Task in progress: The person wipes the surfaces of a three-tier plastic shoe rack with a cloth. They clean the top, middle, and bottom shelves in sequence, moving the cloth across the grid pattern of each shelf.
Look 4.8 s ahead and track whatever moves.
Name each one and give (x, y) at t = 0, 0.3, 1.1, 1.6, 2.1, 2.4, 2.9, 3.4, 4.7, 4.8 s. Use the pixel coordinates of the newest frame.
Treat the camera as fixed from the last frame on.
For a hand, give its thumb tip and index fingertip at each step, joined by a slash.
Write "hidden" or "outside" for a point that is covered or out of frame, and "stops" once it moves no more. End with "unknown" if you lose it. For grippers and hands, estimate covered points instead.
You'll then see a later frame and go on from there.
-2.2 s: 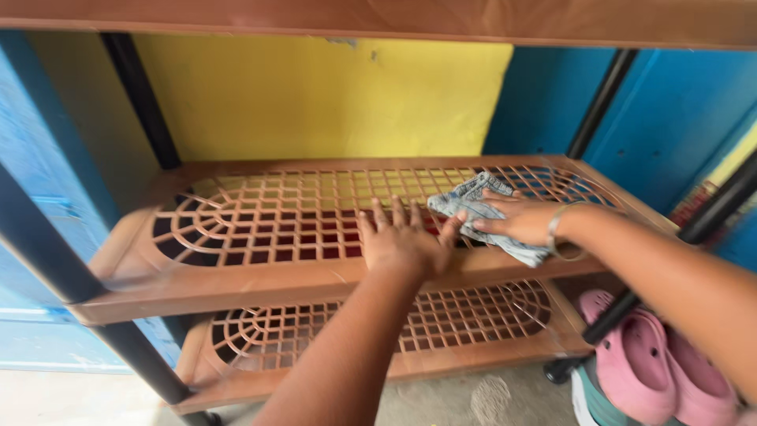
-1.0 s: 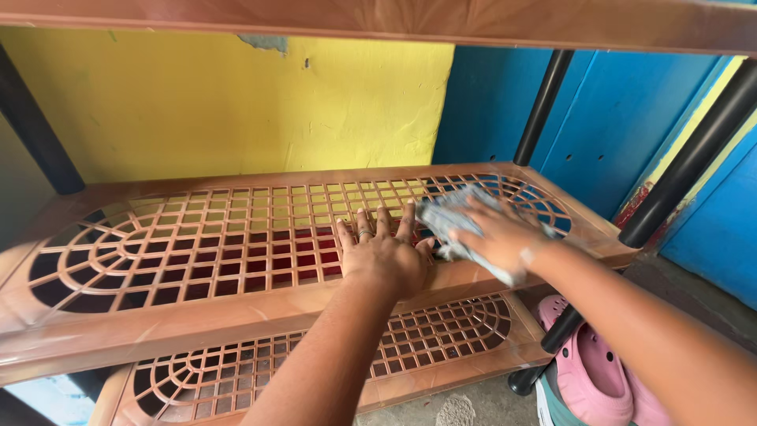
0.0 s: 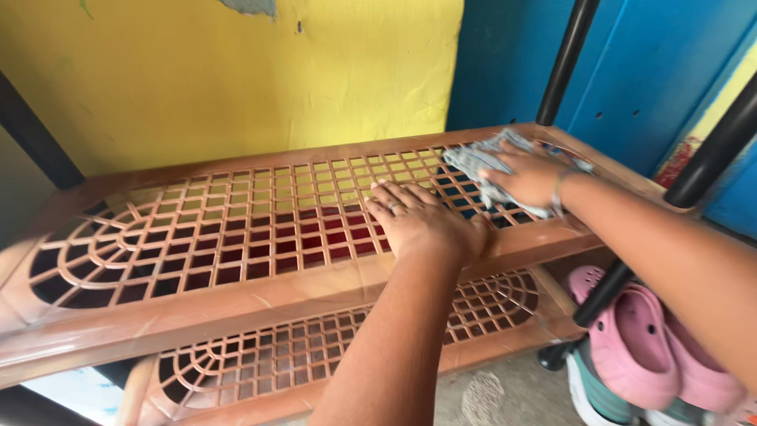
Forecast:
blue-grey checkered cloth: (506, 168) (477, 147) (510, 141) (549, 177) (486, 225) (574, 207) (476, 230) (626, 202) (582, 230) (602, 252)
left hand: (485, 214)/(408, 178) (488, 218)/(433, 176) (496, 216)/(450, 184) (482, 169)/(455, 158) (454, 152)/(438, 145) (445, 154)/(432, 149) (414, 145)/(413, 155) (406, 151)/(400, 152) (552, 220)/(528, 170) (554, 249)/(540, 188)
right hand: (492, 178)/(491, 155) (464, 150)/(470, 130) (484, 139)/(493, 124) (537, 188)/(540, 172) (458, 265)/(449, 236) (556, 241)/(554, 194) (444, 273)/(456, 228) (613, 232)/(614, 190) (617, 254)/(586, 225) (621, 261)/(591, 237)

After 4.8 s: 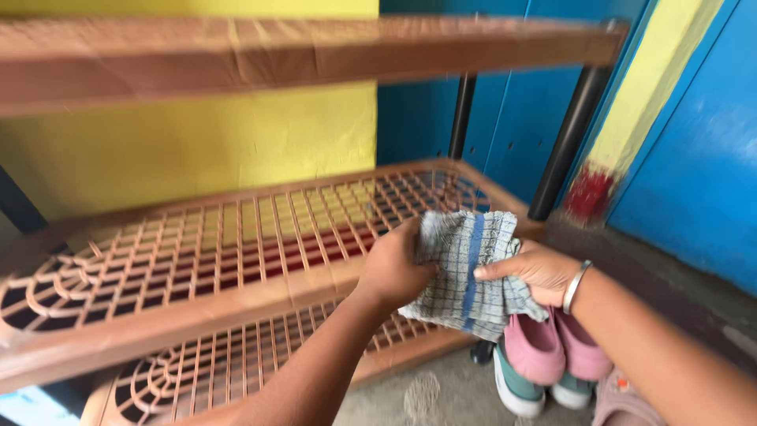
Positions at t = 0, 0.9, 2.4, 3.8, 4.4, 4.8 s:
blue-grey checkered cloth: (467, 270) (428, 332) (348, 353) (378, 302) (393, 289) (335, 297)
left hand: (430, 270)/(420, 224) (355, 354)/(335, 324) (298, 326)/(300, 322) (296, 330)/(282, 310) (293, 328)/(275, 311) (295, 328)/(274, 312)
right hand: (482, 275)/(465, 259) (417, 347)/(413, 326) (315, 395)/(325, 374) (354, 315)/(349, 291) (372, 293)/(376, 268) (314, 308)/(305, 288)

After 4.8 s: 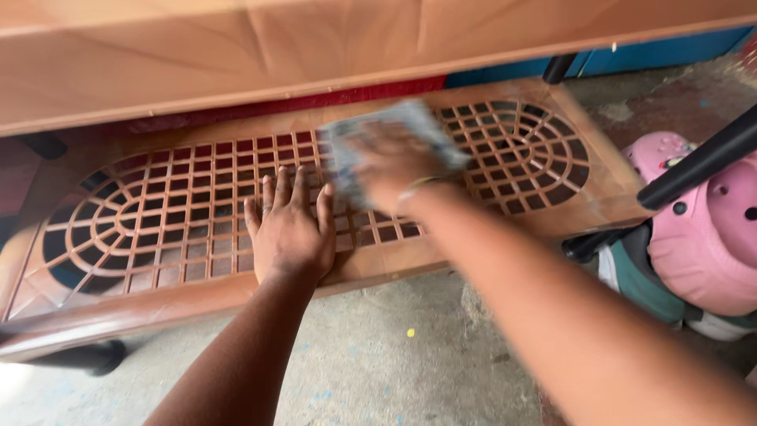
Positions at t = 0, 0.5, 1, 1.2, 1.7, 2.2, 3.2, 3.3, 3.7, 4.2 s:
blue-grey checkered cloth: (390, 151) (464, 131) (454, 116) (546, 122) (556, 159) (416, 191) (535, 182) (513, 194) (349, 237) (263, 250)
left hand: (327, 188)/(297, 165) (325, 198)/(296, 170) (323, 204)/(292, 171) (321, 204)/(288, 170) (323, 206)/(289, 168) (320, 204)/(292, 160) (321, 214)/(289, 154) (317, 213)/(279, 154) (258, 262)/(242, 209) (136, 324)/(131, 273)
right hand: (358, 164)/(344, 134) (420, 149)/(420, 108) (417, 127)/(413, 92) (516, 125)/(515, 97) (517, 168)/(514, 133) (394, 229)/(373, 203) (513, 208)/(494, 166) (495, 219)/(473, 174) (338, 285)/(315, 237) (240, 305)/(228, 253)

